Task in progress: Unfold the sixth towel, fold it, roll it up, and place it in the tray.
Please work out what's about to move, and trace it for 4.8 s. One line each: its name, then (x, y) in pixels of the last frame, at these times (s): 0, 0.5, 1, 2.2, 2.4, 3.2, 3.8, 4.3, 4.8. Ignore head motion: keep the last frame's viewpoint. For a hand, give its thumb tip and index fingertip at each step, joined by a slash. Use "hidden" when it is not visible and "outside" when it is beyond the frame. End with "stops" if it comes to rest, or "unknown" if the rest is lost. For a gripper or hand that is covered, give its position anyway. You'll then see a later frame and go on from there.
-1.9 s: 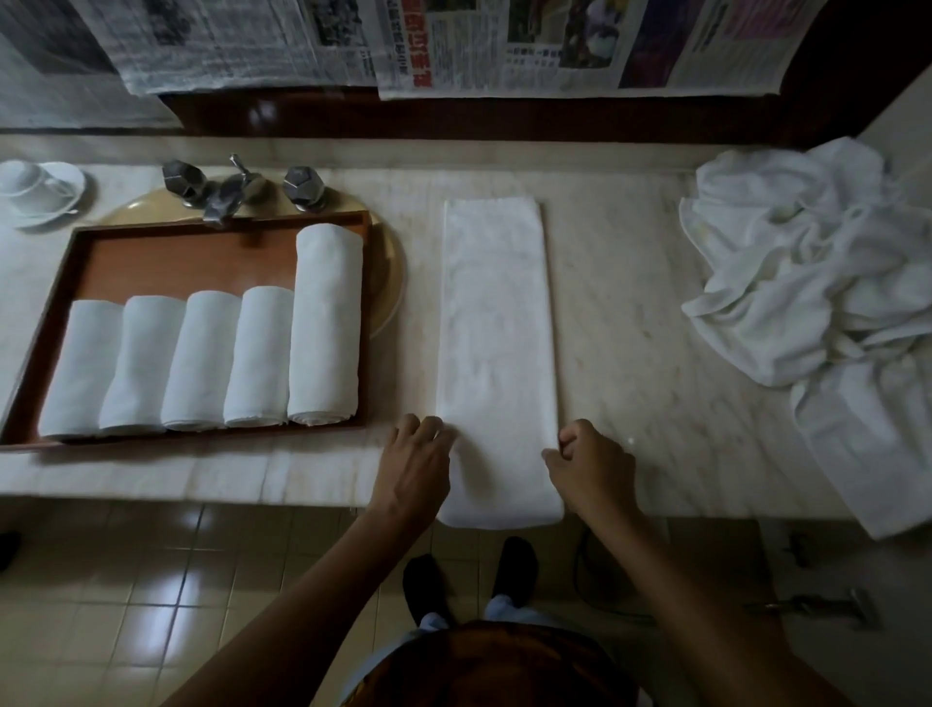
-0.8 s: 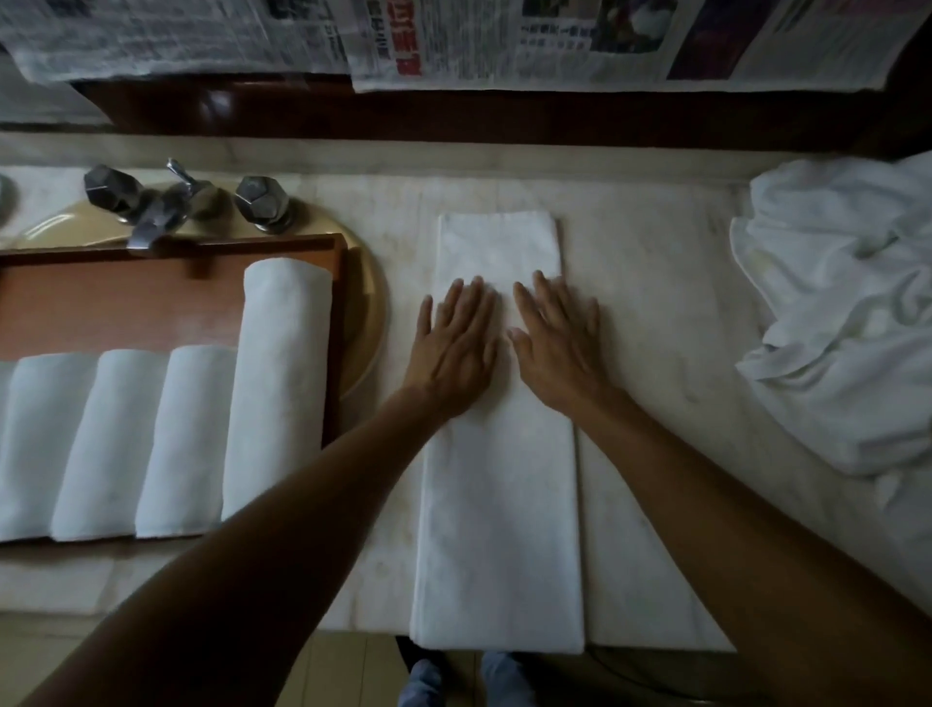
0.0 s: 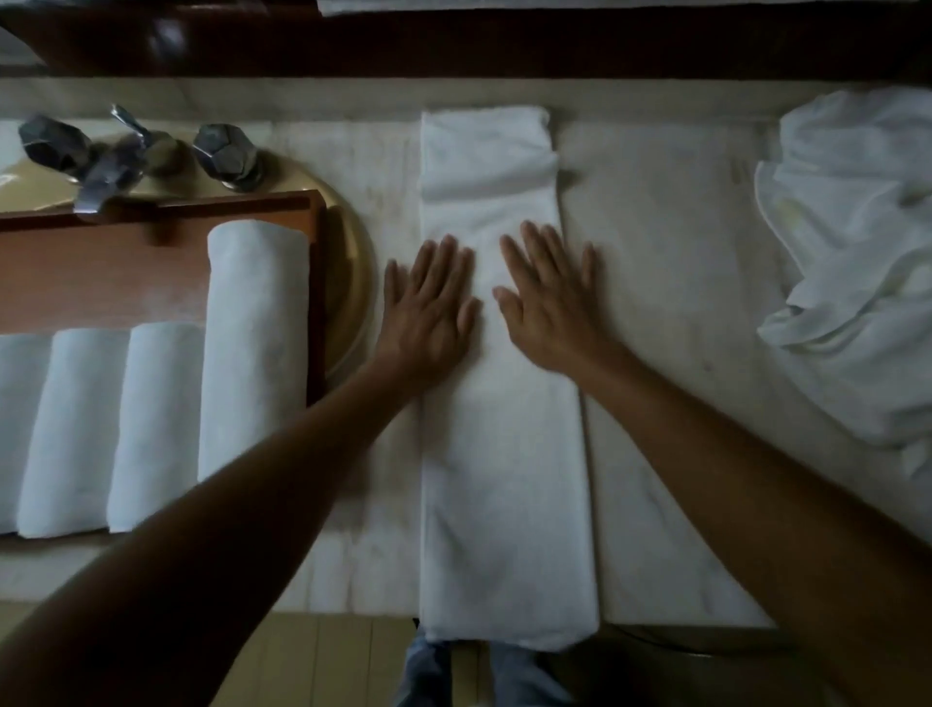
white hand towel: (502, 372) (495, 347) (496, 360) (491, 394) (491, 396) (490, 403) (491, 398) stops
left hand: (471, 302)/(462, 255) (463, 274)/(454, 215) (428, 476)/(413, 416) (420, 569)/(419, 562) (424, 575)/(441, 580) (414, 604)/(435, 587) (421, 556)/(417, 546) (432, 588)/(438, 562) (435, 553)/(434, 537)
right hand: (501, 293)/(511, 247) (509, 248)/(533, 198) (566, 469)/(586, 415) (540, 591)/(566, 571) (539, 584)/(550, 571) (561, 604)/(533, 583) (552, 562)/(551, 544) (555, 593)/(528, 566) (554, 568)/(531, 551)

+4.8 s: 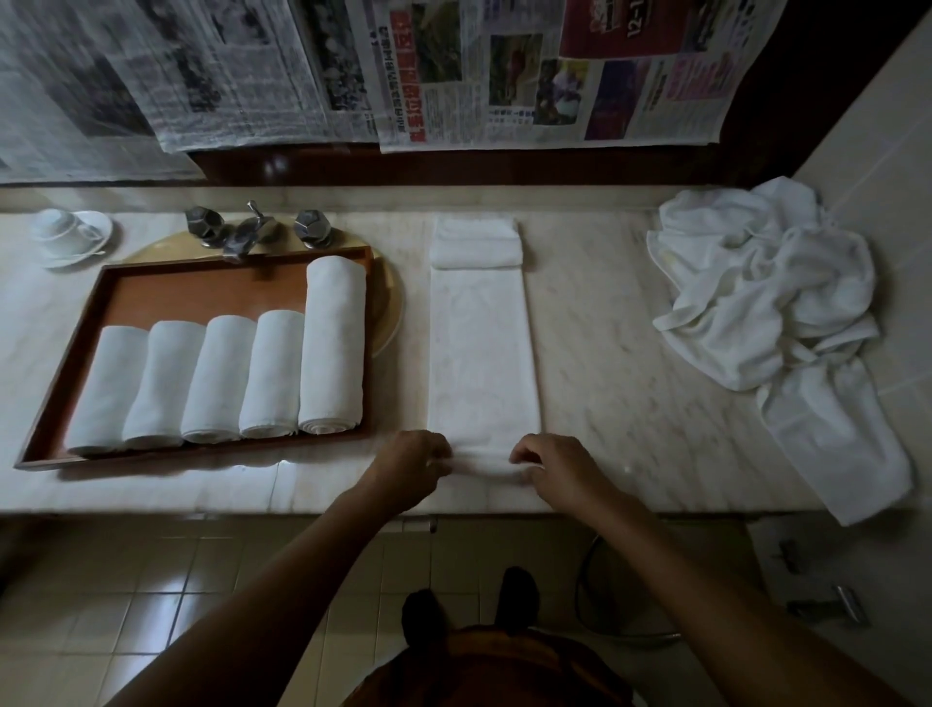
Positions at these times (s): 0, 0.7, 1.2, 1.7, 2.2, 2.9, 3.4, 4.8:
white hand towel: (482, 350) (481, 346) (482, 352) (481, 358) (481, 357) (478, 376) (478, 367) (467, 389)
left hand: (448, 461)/(446, 455) (441, 501)/(474, 449) (423, 500)/(458, 443) (444, 473)/(451, 472) (453, 494)/(469, 437) (445, 492)/(454, 462) (452, 466)/(448, 424) (442, 479)/(439, 454)
right hand: (530, 471)/(513, 460) (521, 493)/(499, 443) (516, 474)/(502, 452) (515, 490)/(495, 462) (512, 499)/(491, 437) (517, 489)/(499, 461) (523, 516)/(497, 449) (510, 471)/(490, 443)

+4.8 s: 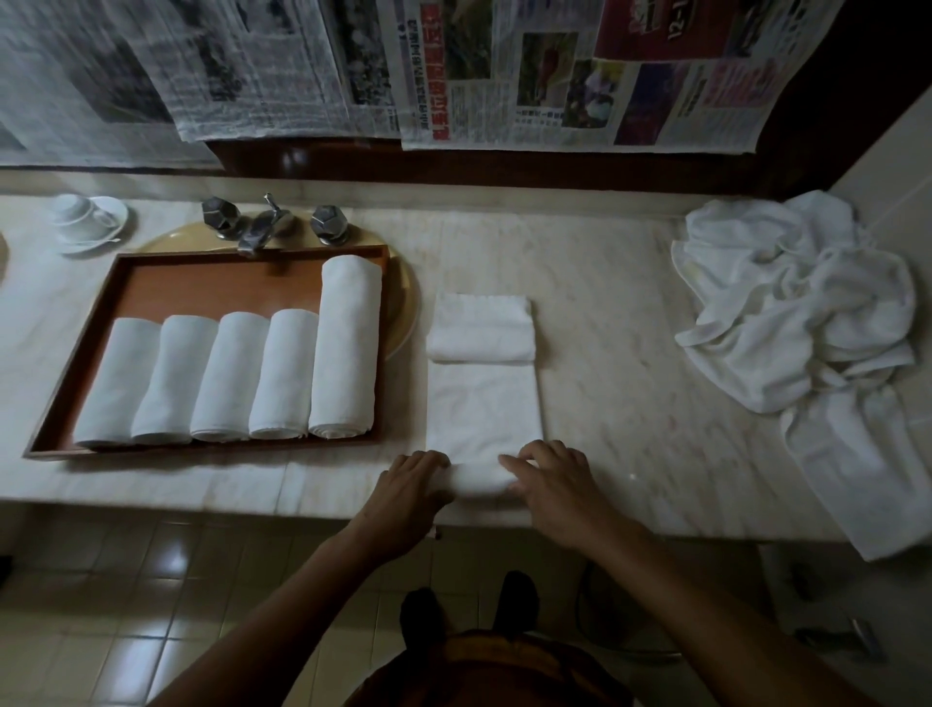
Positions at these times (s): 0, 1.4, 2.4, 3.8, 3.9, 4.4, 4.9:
white hand towel: (482, 399) (491, 423) (490, 412) (489, 406) (488, 404) (486, 402) (488, 430)
left hand: (452, 490)/(450, 465) (455, 517)/(458, 491) (489, 488)/(481, 431) (482, 495)/(473, 441) (482, 495)/(473, 441) (480, 495)/(472, 443) (458, 521)/(451, 463)
right hand: (522, 486)/(503, 455) (500, 513)/(495, 489) (496, 369)/(487, 346) (510, 318)/(515, 293) (516, 313)/(522, 289) (533, 493)/(505, 444) (524, 520)/(523, 481)

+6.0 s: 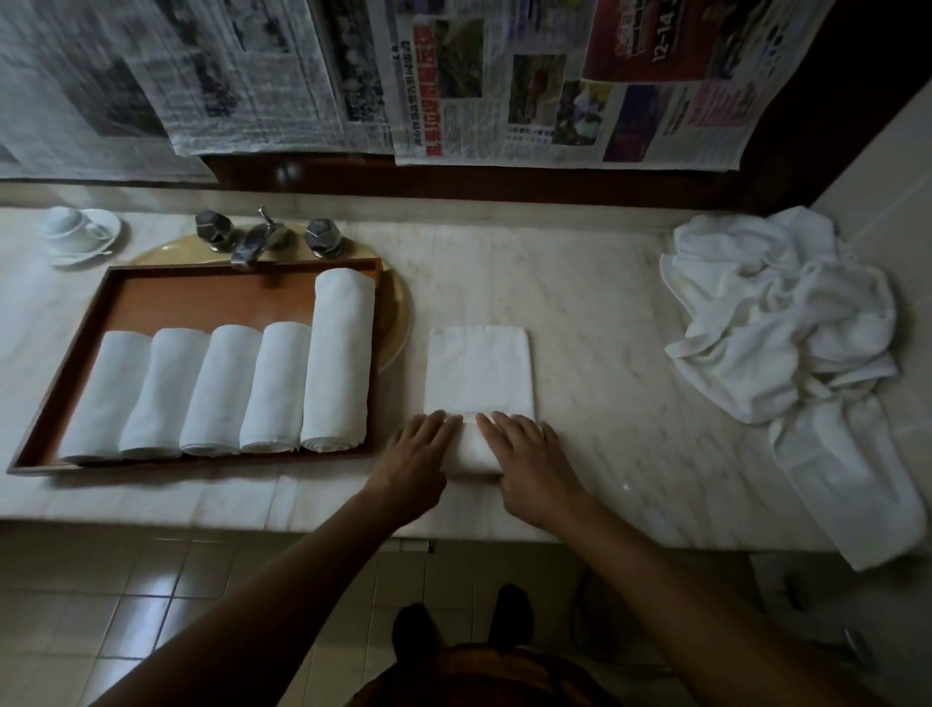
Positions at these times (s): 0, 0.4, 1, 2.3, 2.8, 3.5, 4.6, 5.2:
white hand towel: (479, 408) (480, 450) (479, 437) (473, 478) (468, 456) (478, 450) (105, 472) outside
left hand: (443, 473)/(454, 411) (453, 525)/(454, 463) (457, 475)/(442, 449) (453, 515)/(449, 462) (441, 446)/(429, 445) (449, 426)/(448, 429) (145, 424)/(146, 416) outside
right hand: (508, 476)/(485, 412) (504, 523)/(493, 472) (507, 504)/(485, 455) (491, 506)/(485, 451) (497, 494)/(468, 420) (484, 452)/(503, 396) (251, 400)/(303, 364) outside/(31, 399)

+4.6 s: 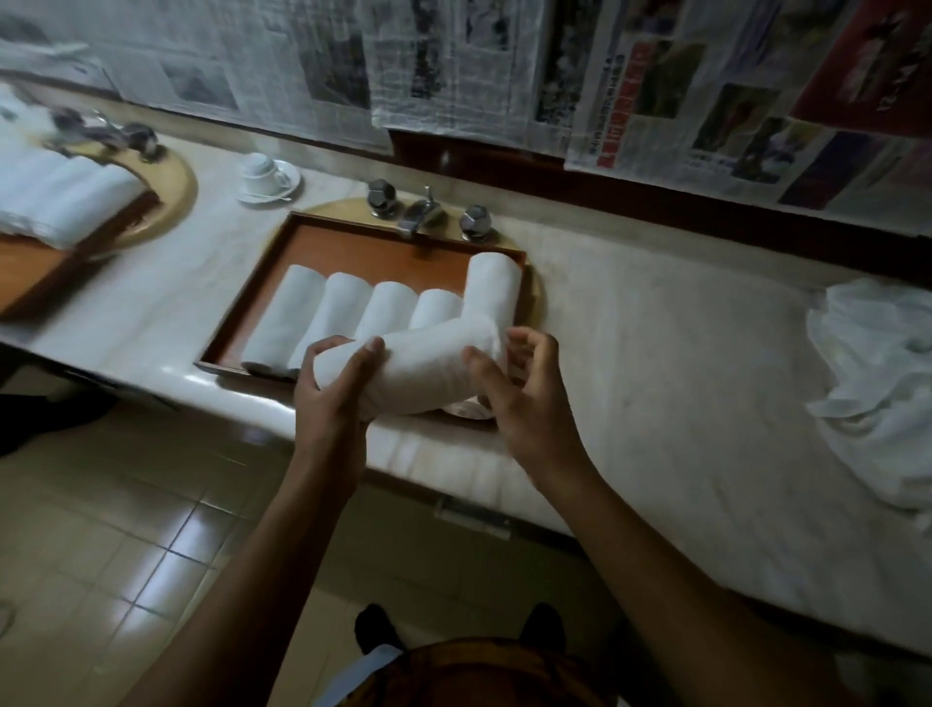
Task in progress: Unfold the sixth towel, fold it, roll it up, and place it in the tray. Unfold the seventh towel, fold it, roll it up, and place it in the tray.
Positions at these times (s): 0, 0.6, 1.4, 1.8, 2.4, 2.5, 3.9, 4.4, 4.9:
white hand towel: (412, 367) (216, 340) (227, 287) (257, 318) (252, 319) (250, 318) (240, 309) stops
left hand: (379, 344)/(362, 339) (144, 312)/(150, 316) (190, 296)/(176, 296) (201, 318)/(200, 329) (202, 319)/(220, 299) (201, 318)/(218, 297) (525, 395)/(539, 383) (750, 413)/(769, 403) (819, 391)/(820, 384)
right hand: (473, 345)/(505, 327) (250, 299)/(282, 301) (220, 209)/(234, 231) (229, 247)/(270, 279) (244, 275)/(243, 280) (242, 275)/(240, 272) (638, 526)/(648, 498) (862, 570)/(876, 550) outside

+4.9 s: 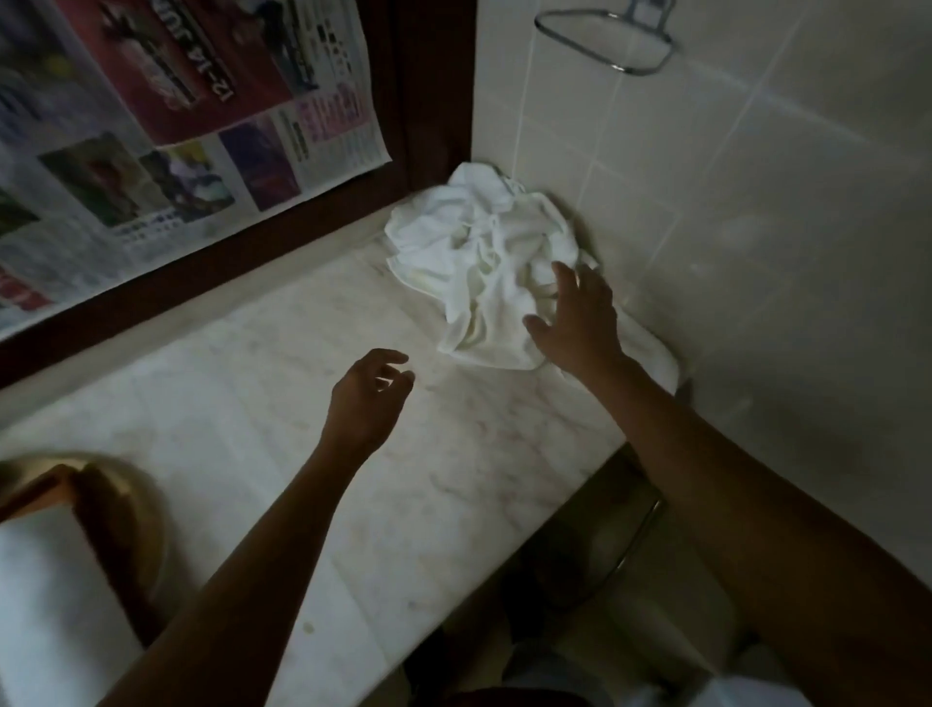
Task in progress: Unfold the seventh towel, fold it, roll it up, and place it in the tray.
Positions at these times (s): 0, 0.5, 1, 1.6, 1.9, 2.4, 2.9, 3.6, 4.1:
white hand towel: (507, 289) (506, 297) (498, 313) (381, 536) (374, 665) outside outside outside outside
left hand: (409, 373)/(407, 362) (433, 359)/(428, 351) (507, 293)/(469, 260) (378, 521)/(352, 507) outside/(249, 699) outside outside outside outside
right hand: (525, 321)/(559, 272) (523, 250)/(539, 254) (518, 253)/(489, 230) (444, 490)/(398, 480) (454, 570)/(406, 581) outside outside (444, 572)/(438, 575) (371, 664)/(360, 675)

